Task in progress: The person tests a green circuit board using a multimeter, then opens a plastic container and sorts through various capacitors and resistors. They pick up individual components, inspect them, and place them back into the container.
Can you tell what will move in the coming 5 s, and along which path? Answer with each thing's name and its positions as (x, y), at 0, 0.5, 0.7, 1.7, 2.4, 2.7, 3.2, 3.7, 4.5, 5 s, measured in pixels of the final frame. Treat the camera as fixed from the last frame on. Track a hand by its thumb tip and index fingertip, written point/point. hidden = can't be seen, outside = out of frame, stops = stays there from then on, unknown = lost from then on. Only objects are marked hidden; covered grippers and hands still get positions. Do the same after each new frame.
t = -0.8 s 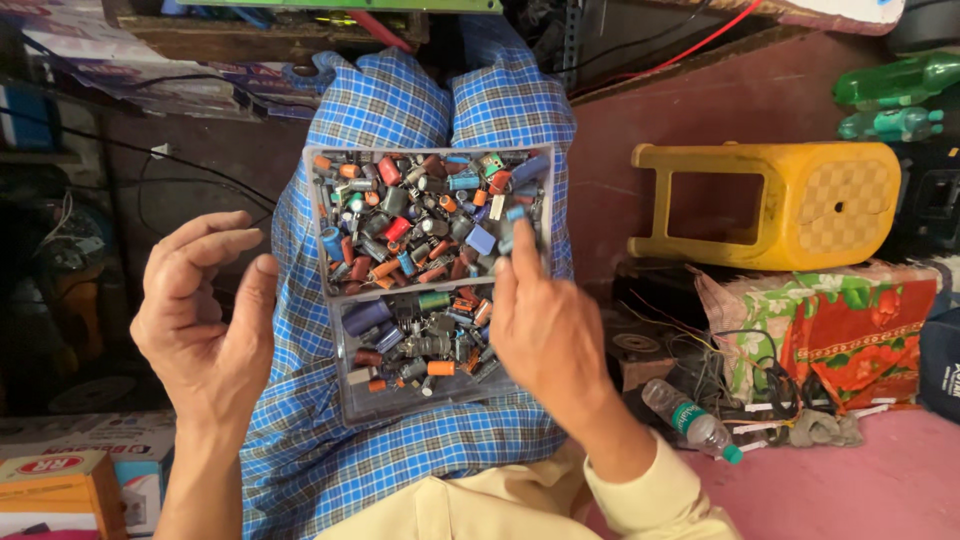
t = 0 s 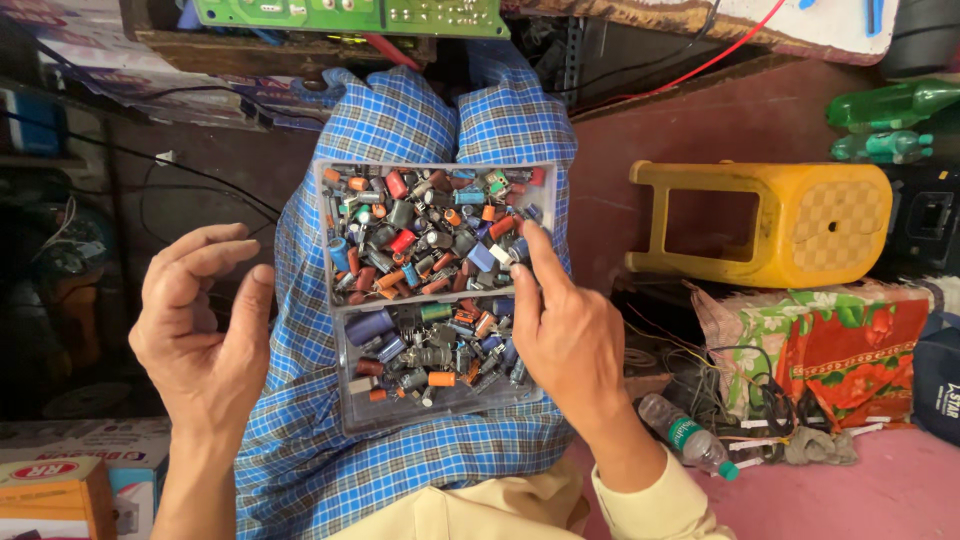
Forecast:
right hand: (520, 271)/(529, 226) (528, 257)/(530, 225) (504, 227)/(492, 182) (441, 280)/(435, 240) (494, 239)/(492, 218) (463, 235)/(465, 218) (487, 238)/(484, 213) (532, 219)/(531, 206) (527, 216)/(537, 192) (457, 230)/(441, 199)

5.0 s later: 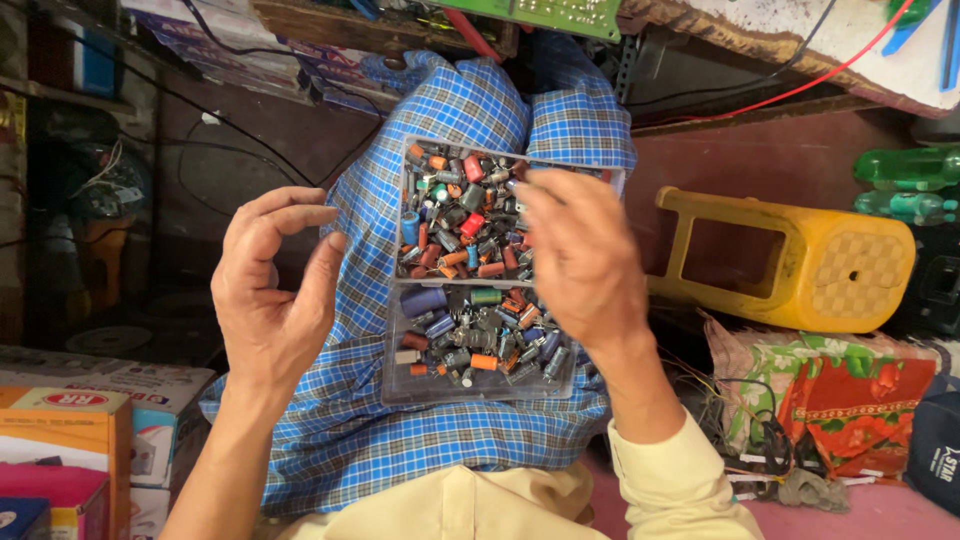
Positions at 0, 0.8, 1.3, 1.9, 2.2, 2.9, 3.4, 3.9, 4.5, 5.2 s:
left hand: (340, 237)/(327, 217) (335, 239)/(322, 218) (337, 242)/(323, 221) (329, 242)/(314, 221) (328, 246)/(313, 225) (320, 245)/(306, 225) (319, 244)/(305, 225) (316, 244)/(301, 225) (309, 244)/(296, 225) (409, 377)/(404, 321)
right hand: (530, 218)/(522, 185) (563, 247)/(558, 231) (467, 248)/(444, 203) (540, 248)/(540, 225) (504, 254)/(498, 231) (549, 233)/(538, 218) (463, 271)/(432, 251) (523, 232)/(507, 219) (468, 256)/(457, 225) (562, 370)/(575, 319)

